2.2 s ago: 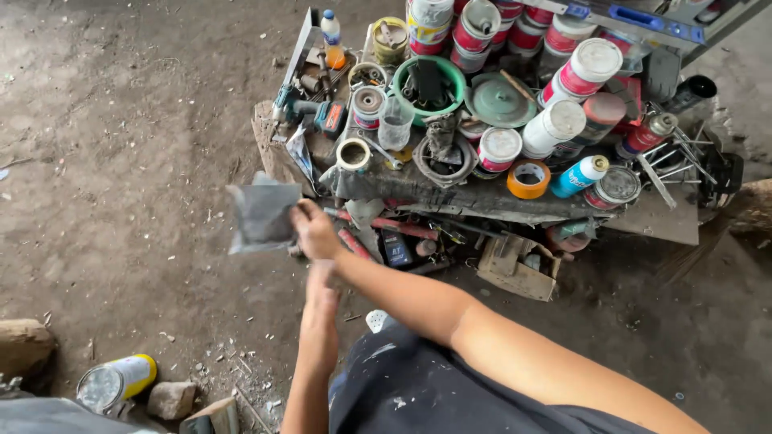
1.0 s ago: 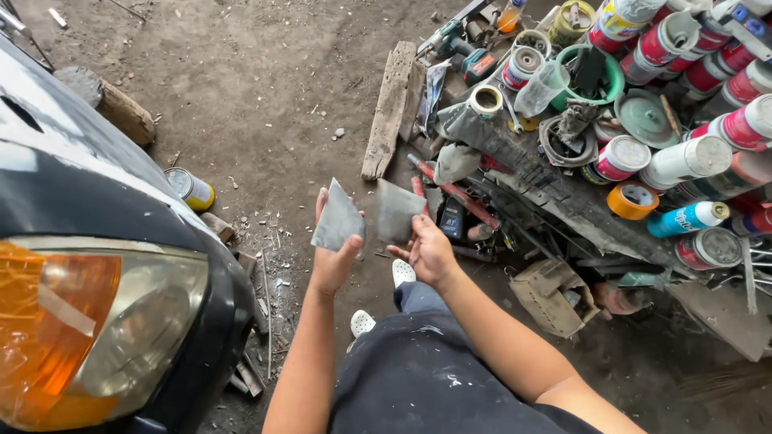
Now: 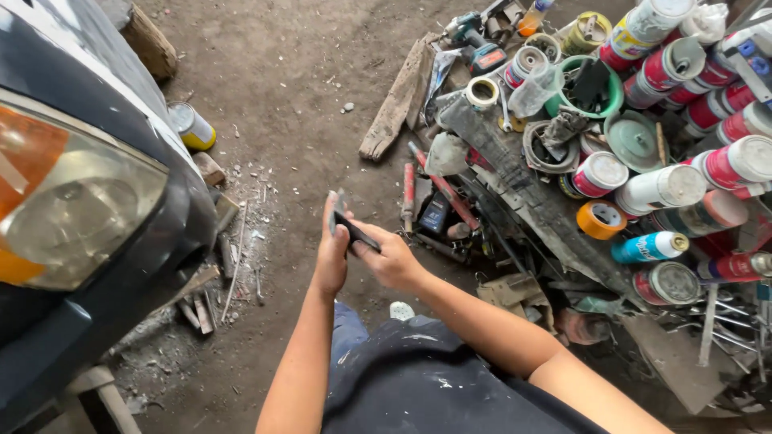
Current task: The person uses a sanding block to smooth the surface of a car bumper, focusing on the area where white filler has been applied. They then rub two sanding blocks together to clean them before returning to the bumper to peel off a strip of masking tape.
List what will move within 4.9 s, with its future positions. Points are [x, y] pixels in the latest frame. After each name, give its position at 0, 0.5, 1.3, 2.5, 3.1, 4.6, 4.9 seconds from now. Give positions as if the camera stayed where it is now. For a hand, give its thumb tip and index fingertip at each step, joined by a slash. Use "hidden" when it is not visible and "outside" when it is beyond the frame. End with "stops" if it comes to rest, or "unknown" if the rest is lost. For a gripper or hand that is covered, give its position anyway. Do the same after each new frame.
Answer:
thin metal filler spreader: [338, 212] [354, 211] [273, 208] [329, 236] [359, 188] [322, 185] [323, 191]
thin metal filler spreader: [357, 233] [374, 228] [328, 237] [350, 253] [374, 167] [327, 188] [331, 187]
left hand: [338, 224]/[332, 193] [360, 225]/[351, 191] [278, 219]/[283, 193] [329, 223]/[331, 210] [318, 208]/[318, 207] [296, 178]/[330, 179] [297, 181]/[326, 179]
right hand: [352, 248]/[344, 224] [372, 233]/[365, 216] [332, 218]/[332, 205] [343, 241]/[339, 234] [387, 175]/[368, 172] [320, 199]/[319, 182] [319, 200]/[316, 192]

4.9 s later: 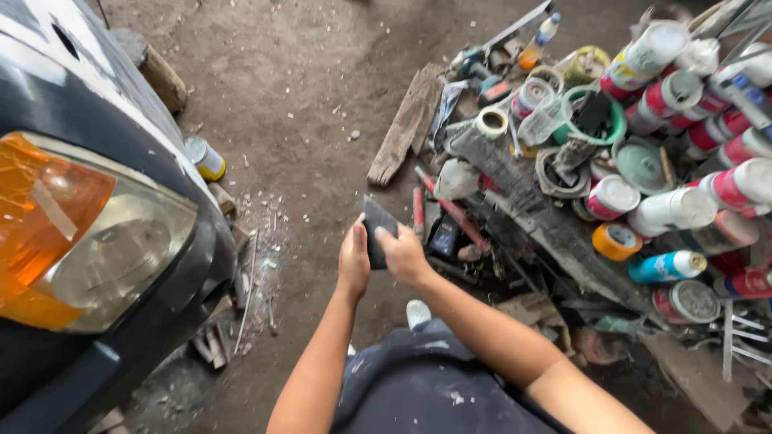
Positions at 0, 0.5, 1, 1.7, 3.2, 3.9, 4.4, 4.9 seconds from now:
thin metal filler spreader: [368, 231] [377, 255] [338, 234] [380, 270] [349, 207] [367, 201] [359, 193] [355, 218]
thin metal filler spreader: [380, 229] [406, 194] [382, 260] [397, 283] [388, 247] [390, 171] [345, 241] [403, 173]
left hand: [344, 224]/[368, 219] [372, 247]/[379, 231] [344, 233]/[348, 222] [381, 248]/[380, 240] [370, 230]/[343, 180] [362, 216]/[366, 175] [360, 218]/[356, 187] [353, 234]/[354, 201]
right hand: [370, 243]/[364, 234] [414, 193]/[425, 170] [381, 252]/[379, 243] [387, 260]/[380, 257] [397, 254]/[396, 236] [382, 197]/[381, 183] [367, 235]/[352, 207] [403, 183]/[401, 161]

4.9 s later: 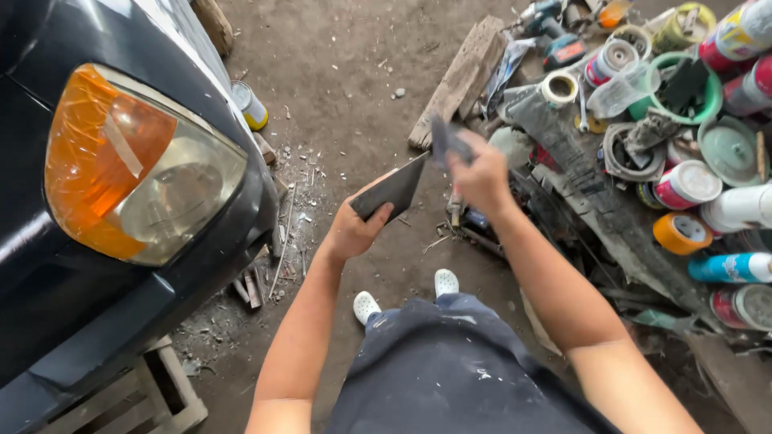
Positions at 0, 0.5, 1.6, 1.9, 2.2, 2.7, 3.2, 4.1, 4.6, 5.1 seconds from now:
thin metal filler spreader: [392, 190] [371, 171] [469, 170] [435, 131] [427, 107] [412, 70] outside outside outside outside
thin metal filler spreader: [448, 145] [422, 130] [472, 153] [446, 111] [436, 92] [416, 51] outside outside outside outside
left hand: [389, 206]/[392, 172] [366, 183]/[372, 152] [412, 174]/[412, 177] [430, 135]/[437, 133] [482, 120]/[473, 116] [379, 66]/[364, 60] outside outside outside outside
right hand: [446, 156]/[446, 131] [413, 163]/[414, 146] [487, 150]/[478, 149] [478, 124]/[456, 121] [448, 105]/[442, 108] [439, 57]/[433, 61] outside outside outside outside

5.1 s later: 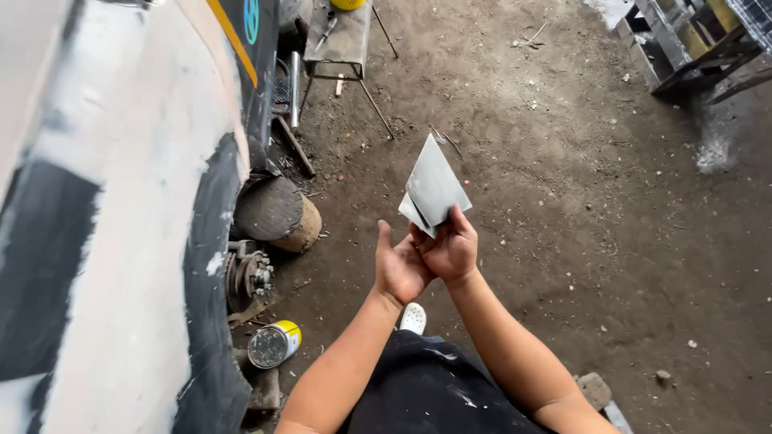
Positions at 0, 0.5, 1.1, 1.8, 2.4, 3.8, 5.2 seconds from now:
thin metal filler spreader: [417, 209] [436, 182] [481, 52] [408, 57] [409, 69] [320, 174] [307, 153]
thin metal filler spreader: [437, 184] [455, 160] [499, 29] [432, 45] [430, 60] [303, 157] [298, 133]
strip of masking tape: hidden [162, 17] [162, 17] hidden hidden outside outside
left hand: [377, 226]/[436, 224] [407, 176]/[454, 179] [443, 99]/[491, 103] [399, 50]/[405, 55] [409, 68]/[401, 69] [301, 174]/[312, 178] [290, 146]/[306, 152]
right hand: [458, 210]/[433, 200] [474, 177]/[450, 169] [509, 59]/[485, 52] [453, 40]/[439, 54] [433, 59]/[420, 60] [98, 11]/outside outside

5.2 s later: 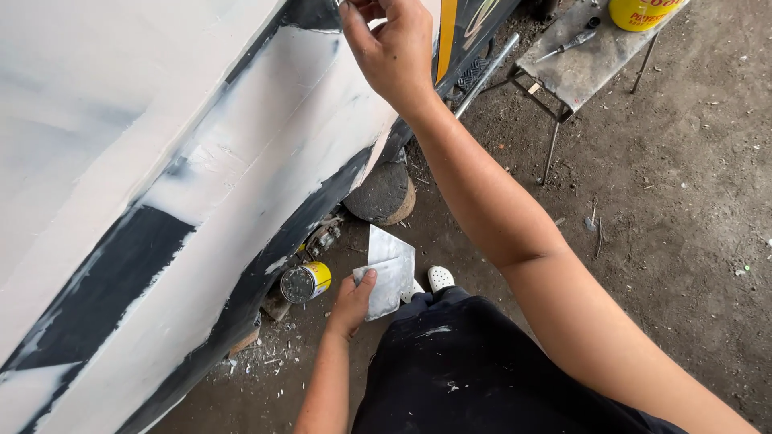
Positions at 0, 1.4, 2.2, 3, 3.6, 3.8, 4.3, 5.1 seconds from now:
thin metal filler spreader: [380, 287] [385, 286] [385, 283] [387, 283] [388, 287] [389, 286] [386, 282] [356, 218]
thin metal filler spreader: [393, 254] [398, 255] [400, 250] [403, 251] [403, 254] [405, 253] [394, 249] [358, 161]
strip of masking tape: [341, 5] [380, 38] [379, 52] [377, 74] [367, 97] [364, 99] [368, 118] [336, 126]
left hand: [371, 271]/[383, 275] [379, 270]/[389, 274] [378, 267]/[389, 269] [381, 268]/[392, 269] [382, 270]/[393, 271] [382, 269]/[394, 271] [378, 266]/[380, 258] [345, 175]/[351, 177]
right hand: [345, 6]/[350, 6] [389, 66]/[392, 65] [389, 87]/[392, 88] [384, 123]/[387, 119] [374, 150]/[378, 144] [372, 153]/[376, 148] [377, 170]/[381, 161] [360, 208]/[364, 201]

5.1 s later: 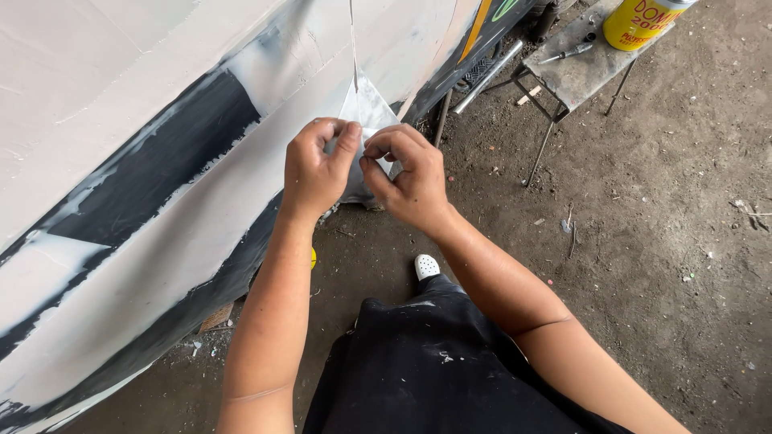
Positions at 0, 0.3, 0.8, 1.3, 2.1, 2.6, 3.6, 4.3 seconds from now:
thin metal filler spreader: [358, 172] [363, 176] [365, 159] [346, 188] [345, 212] [349, 225] [341, 238] [327, 165]
thin metal filler spreader: [367, 116] [369, 117] [371, 117] [351, 135] [356, 163] [360, 185] [352, 204] [324, 118]
strip of masking tape: [355, 75] [355, 80] [354, 66] [336, 75] [338, 85] [340, 88] [350, 100] [348, 75]
left hand: [356, 126]/[355, 134] [369, 132]/[354, 139] [352, 136]/[341, 148] [331, 158]/[324, 169] [333, 190]/[327, 194] [337, 207]/[332, 208] [339, 211]/[329, 219] [316, 123]/[311, 143]
right hand: [367, 160]/[373, 152] [367, 172]/[368, 162] [366, 183]/[368, 167] [380, 131]/[380, 126] outside outside [345, 29]/[350, 16] [350, 84]/[356, 64]

